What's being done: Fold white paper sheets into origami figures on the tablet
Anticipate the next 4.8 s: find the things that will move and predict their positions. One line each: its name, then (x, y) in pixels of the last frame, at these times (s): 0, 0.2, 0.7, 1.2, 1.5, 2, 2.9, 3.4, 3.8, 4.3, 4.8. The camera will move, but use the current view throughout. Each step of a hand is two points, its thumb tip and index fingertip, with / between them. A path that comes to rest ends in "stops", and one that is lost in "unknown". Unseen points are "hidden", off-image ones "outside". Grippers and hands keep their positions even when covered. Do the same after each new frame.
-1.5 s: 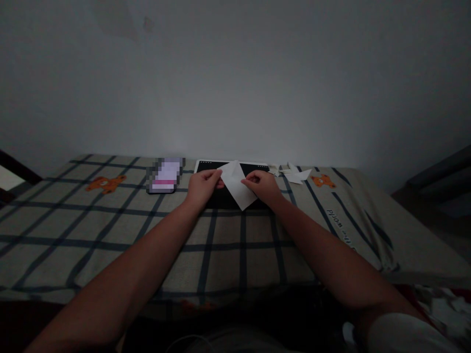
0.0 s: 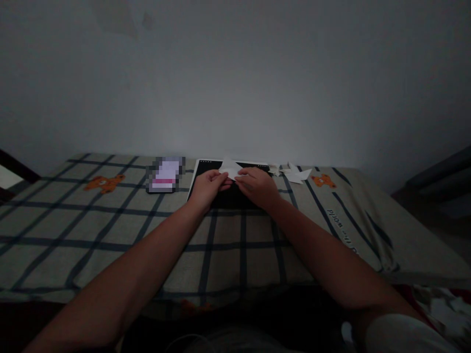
white paper sheet: (233, 172) (234, 170) (235, 183) (241, 195) (241, 196) (243, 197) (242, 198) (243, 202) (238, 195) (239, 190) (238, 188)
left hand: (230, 174)/(226, 177) (227, 173)/(223, 175) (227, 170)/(226, 173) (236, 178)/(234, 180) (235, 179)/(233, 180) (236, 180)/(234, 182) (235, 179)/(234, 183) (236, 182)/(236, 185) (233, 177)/(232, 179) (237, 183)/(235, 185) (235, 181)/(235, 183)
right hand: (239, 183)/(235, 181) (240, 180)/(238, 176) (237, 183)/(237, 183) (237, 180)/(239, 184) (239, 181)/(239, 185) (240, 178)/(241, 182) (241, 176)/(241, 180) (241, 174)/(242, 181) (238, 180)/(238, 184) stops

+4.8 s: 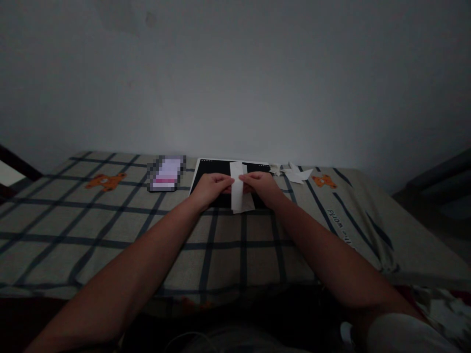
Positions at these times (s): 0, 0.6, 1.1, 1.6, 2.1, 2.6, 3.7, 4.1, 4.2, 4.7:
white paper sheet: (238, 187) (240, 182) (239, 179) (238, 175) (237, 172) (236, 168) (232, 164) (236, 169) (238, 171) (237, 177)

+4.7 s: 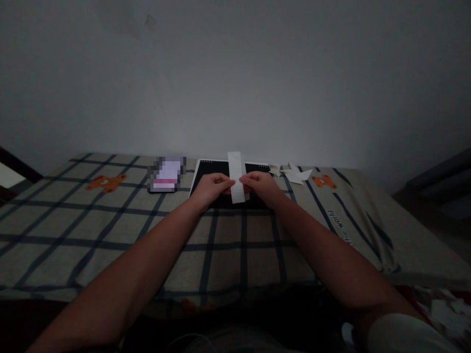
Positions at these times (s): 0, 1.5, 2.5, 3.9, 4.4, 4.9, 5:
white paper sheet: (237, 177) (238, 195) (240, 197) (237, 184) (238, 181) (237, 177) (237, 176)

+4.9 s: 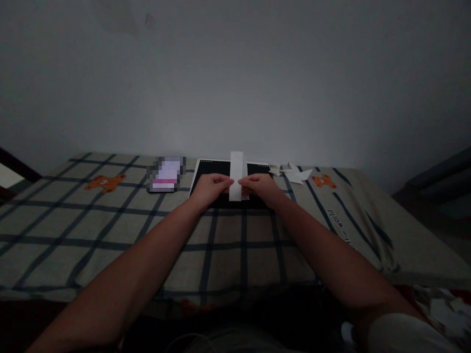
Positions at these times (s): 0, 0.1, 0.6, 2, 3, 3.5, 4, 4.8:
left hand: (236, 181)/(234, 182) (235, 181)/(233, 181) (232, 177)/(232, 177) (230, 174)/(230, 176) (235, 176)/(239, 170) (237, 182)/(239, 171) (235, 178)/(238, 177) (234, 179)/(234, 180)
right hand: (239, 182)/(239, 184) (239, 182)/(239, 184) (238, 183)/(238, 182) (248, 170)/(247, 172) (239, 178)/(236, 178) (240, 175)/(244, 176) (239, 180)/(243, 181) (239, 182)/(237, 183)

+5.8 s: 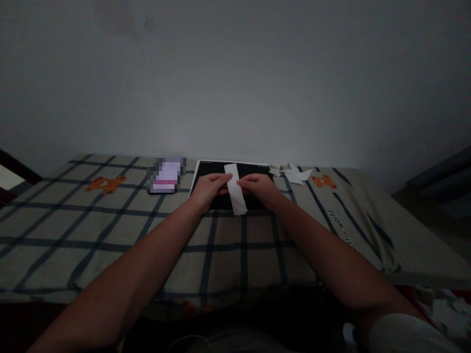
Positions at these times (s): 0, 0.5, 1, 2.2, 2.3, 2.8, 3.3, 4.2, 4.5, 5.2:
white paper sheet: (235, 189) (235, 190) (237, 193) (238, 199) (238, 199) (240, 199) (237, 196) (235, 185) stops

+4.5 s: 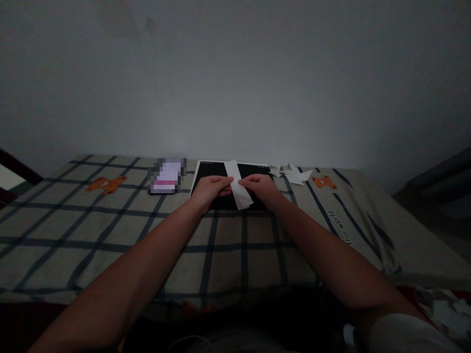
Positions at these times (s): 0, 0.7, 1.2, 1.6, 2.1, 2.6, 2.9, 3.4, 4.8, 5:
white paper sheet: (237, 184) (236, 183) (236, 186) (234, 189) (235, 190) (238, 184) (234, 182) (236, 179) (233, 172) (233, 170)
left hand: (234, 179)/(233, 182) (234, 179)/(231, 182) (231, 177)/(232, 180) (229, 174)/(230, 177) (224, 170)/(224, 173) (236, 182)/(236, 186) stops

